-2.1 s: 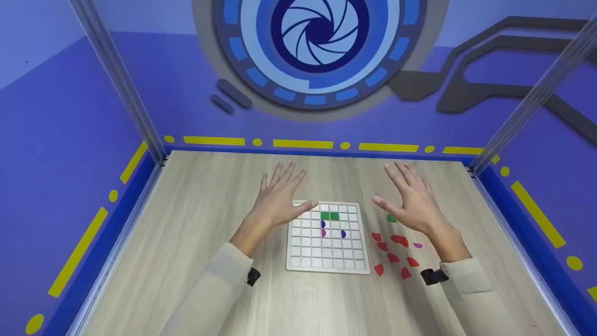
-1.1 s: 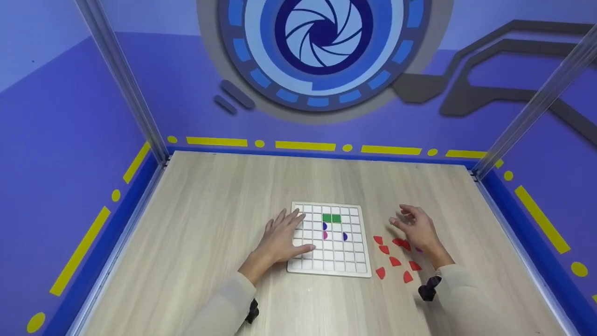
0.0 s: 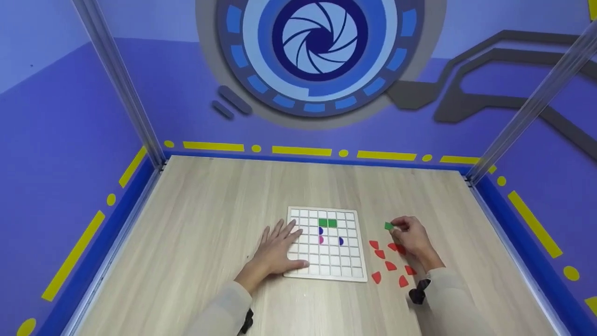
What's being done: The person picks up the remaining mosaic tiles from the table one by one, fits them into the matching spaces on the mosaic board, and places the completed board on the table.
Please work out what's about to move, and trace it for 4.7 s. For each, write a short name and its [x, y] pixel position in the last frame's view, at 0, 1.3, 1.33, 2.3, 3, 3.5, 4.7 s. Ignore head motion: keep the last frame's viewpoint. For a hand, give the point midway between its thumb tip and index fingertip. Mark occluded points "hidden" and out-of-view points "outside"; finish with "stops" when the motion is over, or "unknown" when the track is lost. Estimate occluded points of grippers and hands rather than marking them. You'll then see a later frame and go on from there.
green square tile: [389, 226] [365, 218] [362, 217] [341, 222] stops
right hand: [395, 229] [372, 219] [369, 218] [349, 223] [347, 222] [347, 225] [391, 224]

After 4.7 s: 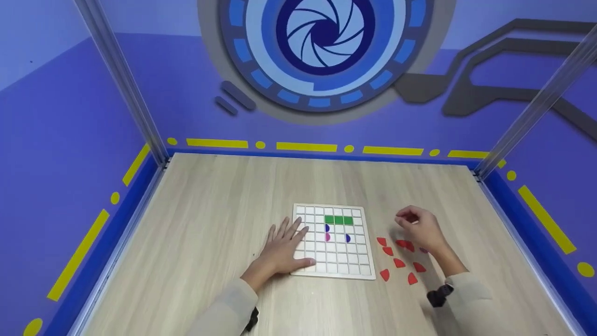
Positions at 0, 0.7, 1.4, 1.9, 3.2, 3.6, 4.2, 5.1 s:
pink semicircle tile: [424, 250] [423, 249] [425, 248] [425, 248] [375, 220] [354, 223] [348, 227] [347, 228]
right hand: [399, 221] [429, 248] [428, 250] [428, 251] [377, 221] [358, 224] [351, 229] [350, 229]

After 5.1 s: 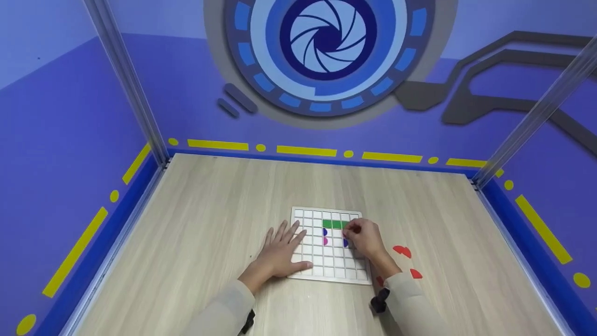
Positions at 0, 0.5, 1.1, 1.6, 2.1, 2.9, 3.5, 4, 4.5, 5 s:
red quarter-circle tile: [397, 249] [397, 249] [397, 249] [398, 249] [400, 249] [385, 239] [351, 251] stops
right hand: [348, 234] [350, 232] [397, 232] [401, 250] [404, 252] [389, 241] [358, 250] [353, 252] stops

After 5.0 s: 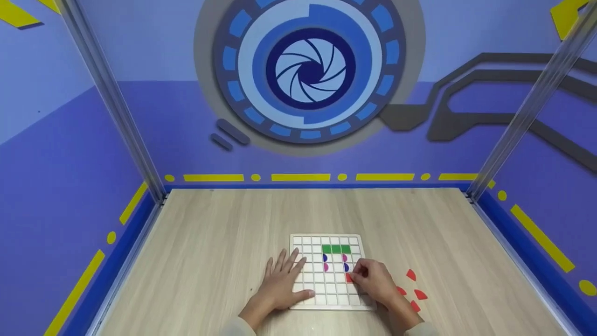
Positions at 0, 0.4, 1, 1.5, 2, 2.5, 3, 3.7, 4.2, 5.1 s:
red quarter-circle tile: [411, 274] [411, 274] [411, 274] [411, 274] [411, 274] [411, 275] [392, 277] [393, 275] [387, 269] [348, 269]
right hand: [355, 278] [355, 277] [355, 277] [356, 277] [405, 262] [413, 276] [407, 276] [397, 277] [394, 271] [350, 267]

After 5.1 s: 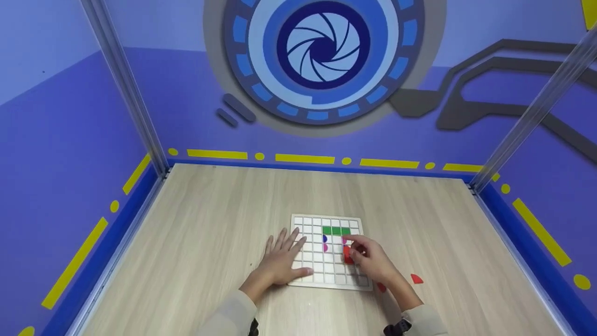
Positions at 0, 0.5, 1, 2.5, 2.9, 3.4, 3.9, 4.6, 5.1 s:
red quarter-circle tile: [379, 252] [379, 252] [379, 252] [379, 252] [379, 252] [380, 251] [382, 250] [355, 258] [340, 266]
right hand: [349, 249] [343, 254] [344, 257] [378, 243] [384, 253] [385, 254] [386, 253] [356, 259] [345, 266]

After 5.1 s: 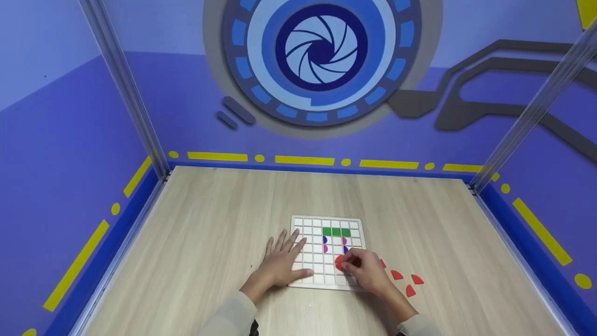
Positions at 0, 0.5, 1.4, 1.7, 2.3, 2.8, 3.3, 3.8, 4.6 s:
red quarter-circle tile: [382, 263] [382, 263] [382, 263] [381, 263] [379, 264] [380, 263] [381, 261] [362, 261] [350, 268]
right hand: [346, 266] [345, 268] [347, 266] [365, 254] [383, 263] [383, 265] [383, 264] [365, 261] [352, 268]

